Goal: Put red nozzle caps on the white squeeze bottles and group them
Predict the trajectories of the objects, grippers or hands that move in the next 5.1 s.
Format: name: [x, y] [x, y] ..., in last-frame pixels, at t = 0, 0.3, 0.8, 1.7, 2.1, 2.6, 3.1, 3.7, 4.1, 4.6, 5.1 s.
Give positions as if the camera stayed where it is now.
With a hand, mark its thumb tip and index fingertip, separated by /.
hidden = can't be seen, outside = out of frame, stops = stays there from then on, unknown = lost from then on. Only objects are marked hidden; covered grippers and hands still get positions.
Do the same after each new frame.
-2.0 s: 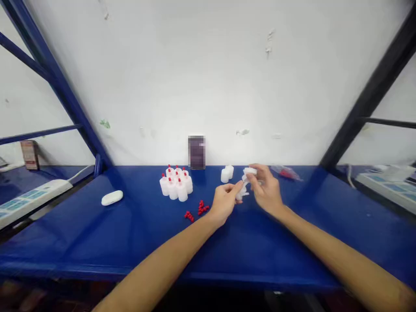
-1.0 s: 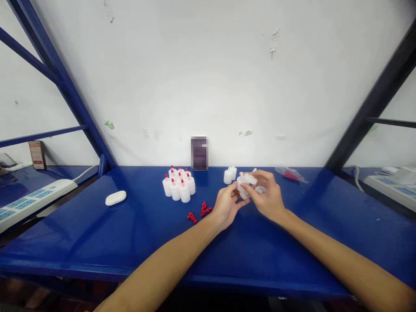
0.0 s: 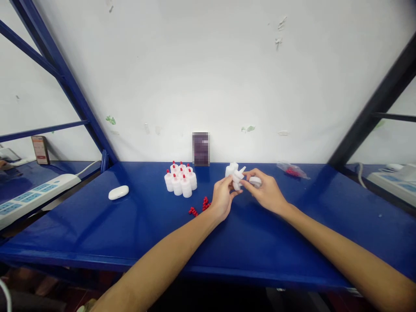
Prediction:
white squeeze bottle: [237, 179] [241, 178] [244, 176] [243, 181] [245, 187] [250, 192] [250, 195] [251, 195] [249, 197] [246, 197] [243, 197]
left hand: [235, 174]/[238, 178] [238, 178]/[240, 181] [233, 177]/[232, 181] [239, 179]/[233, 182] [249, 198]/[248, 191] [258, 205]/[245, 203] [258, 204]/[248, 203] [259, 206]/[245, 202] [221, 192]/[219, 191] [213, 205]/[212, 206] [226, 198]/[231, 198]
right hand: [242, 181]/[247, 182] [243, 182]/[248, 182] [244, 182]/[255, 184] [243, 183]/[238, 175] [243, 189]/[240, 184] [242, 196]/[246, 194] [258, 176]/[253, 177] [246, 185]/[244, 182] [241, 188]/[239, 192] [235, 192]/[235, 197] [233, 197]/[237, 202]

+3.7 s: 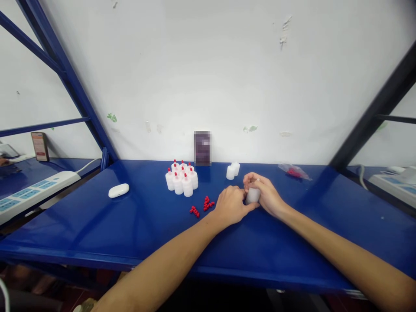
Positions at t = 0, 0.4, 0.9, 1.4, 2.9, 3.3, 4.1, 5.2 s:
white squeeze bottle: [253, 195] [251, 197] [249, 197] [246, 197] [245, 199] [244, 200] [243, 202] [243, 204]
left hand: [261, 207]/[247, 202] [222, 192]/[221, 190] [215, 205]/[214, 206] [229, 198]/[234, 198] [235, 202]/[241, 196] [234, 204]/[239, 200] [202, 182]/[202, 179] [204, 193]/[214, 189]
right hand: [248, 185]/[247, 182] [243, 188]/[241, 192] [238, 192]/[237, 197] [235, 197]/[239, 202] [234, 197]/[240, 208] [233, 199]/[241, 206] [232, 200]/[234, 207] [231, 203]/[233, 208]

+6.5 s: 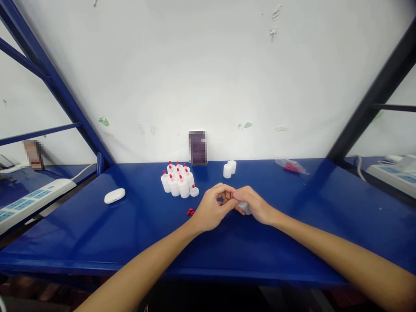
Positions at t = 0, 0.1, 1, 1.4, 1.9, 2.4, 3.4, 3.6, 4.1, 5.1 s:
white squeeze bottle: [244, 206] [244, 207] [194, 182] [188, 180] [188, 180] hidden hidden hidden hidden hidden
white squeeze bottle: hidden hidden hidden hidden hidden [239, 198] [242, 203] [240, 204] [231, 195] hidden
small red nozzle cap: hidden hidden hidden hidden hidden hidden [234, 197] [232, 196] [226, 191] hidden
left hand: [241, 199]/[239, 199] [240, 200]/[238, 200] [192, 178]/[193, 176] [194, 182]/[194, 178] [195, 182]/[194, 180] [212, 193]/[212, 196] [232, 202]/[237, 198] [231, 205]/[236, 202] [224, 194]/[227, 193] [213, 195]/[210, 198]
right hand: [232, 192]/[238, 210] [232, 194]/[236, 210] [231, 192]/[228, 196] [231, 192]/[228, 198] [229, 194]/[230, 202] [231, 195]/[229, 201] [235, 191]/[238, 209] [231, 199]/[237, 212] [232, 196]/[226, 199] [235, 192]/[226, 199]

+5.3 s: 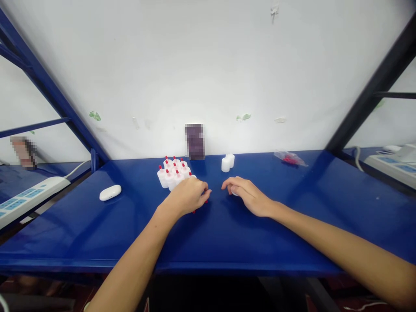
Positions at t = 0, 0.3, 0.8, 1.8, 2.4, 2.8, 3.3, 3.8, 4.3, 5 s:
white squeeze bottle: [225, 165] [225, 165] [225, 165] [225, 165] [225, 165] [225, 165] [225, 165] [225, 165] [223, 166] [234, 180]
white squeeze bottle: hidden hidden hidden hidden [192, 163] [188, 171] [183, 172] hidden hidden hidden
left hand: [209, 192]/[204, 196] [207, 194]/[204, 199] [217, 193]/[216, 193] [233, 201]/[234, 202] [188, 163]/[189, 160] [186, 165]/[189, 162] [188, 168]/[190, 165] [191, 168]/[195, 169] [190, 169]/[195, 169] [207, 203]/[206, 202]
right hand: [231, 186]/[223, 191] [230, 186]/[223, 192] [229, 185]/[223, 194] [230, 200]/[223, 194] [229, 187]/[225, 185] [230, 186]/[226, 188] [253, 177]/[244, 170] [228, 150]/[225, 145] [222, 157]/[219, 154] [235, 176]/[232, 175]

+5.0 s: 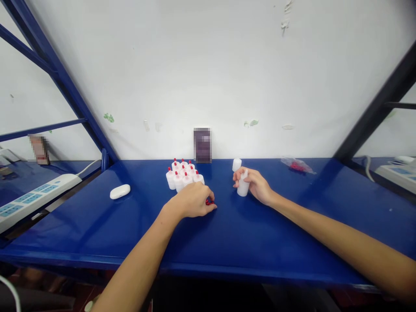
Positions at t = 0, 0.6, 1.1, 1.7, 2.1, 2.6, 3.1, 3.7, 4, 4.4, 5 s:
white squeeze bottle: [243, 185] [240, 195] [237, 199] [239, 196] [242, 192] [243, 192] [239, 198] [240, 198] [238, 198] [245, 194] [240, 196]
white squeeze bottle: hidden hidden hidden hidden [227, 182] [209, 178] [209, 190] [203, 180] [205, 177] stops
small red nozzle cap: [209, 202] [234, 185] [236, 184] [227, 179] [221, 177] [206, 175] [206, 185] [200, 170] [203, 168] stops
left hand: [215, 207]/[214, 205] [237, 188]/[237, 184] [239, 186]/[238, 185] [240, 186]/[242, 188] [223, 181]/[224, 181] [208, 177]/[209, 176] [210, 186]/[207, 186] [199, 187]/[200, 188] [202, 180]/[201, 175] [209, 191]/[208, 195] [213, 208]/[211, 209]
right hand: [244, 181]/[240, 179] [239, 194]/[231, 189] [237, 199]/[228, 195] [232, 184]/[235, 202] [236, 177]/[236, 197] [229, 189]/[238, 199] [228, 196]/[235, 203] [228, 197]/[235, 203] [227, 198]/[234, 204] [235, 184]/[238, 198] [232, 189]/[234, 200]

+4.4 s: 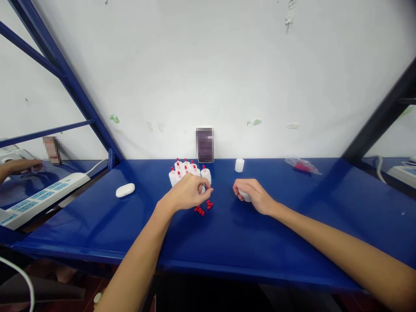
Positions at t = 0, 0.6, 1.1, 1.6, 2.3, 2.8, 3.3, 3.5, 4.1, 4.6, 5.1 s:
white squeeze bottle: [245, 194] [240, 196] [243, 199] [243, 202] [246, 201] [241, 196] [236, 205] [242, 191] [244, 198] stops
small red nozzle cap: hidden hidden [234, 184] [236, 186] [229, 198] [224, 206] [226, 205] [226, 189] [228, 185] [229, 182] [234, 185]
left hand: [210, 190]/[209, 195] [214, 208]/[212, 208] [236, 184]/[236, 186] [240, 189]/[240, 190] [241, 197]/[239, 194] [226, 183]/[217, 188] [221, 184]/[215, 194] [224, 190]/[231, 184] [227, 187]/[231, 184] [228, 183]/[229, 180] [230, 188]/[236, 184]
right hand: [236, 184]/[239, 197] [232, 189]/[235, 200] [239, 182]/[238, 204] [236, 184]/[235, 206] [232, 189]/[240, 201] [232, 197]/[235, 202] [230, 205]/[224, 206] [228, 190]/[226, 193] [235, 182]/[238, 197] stops

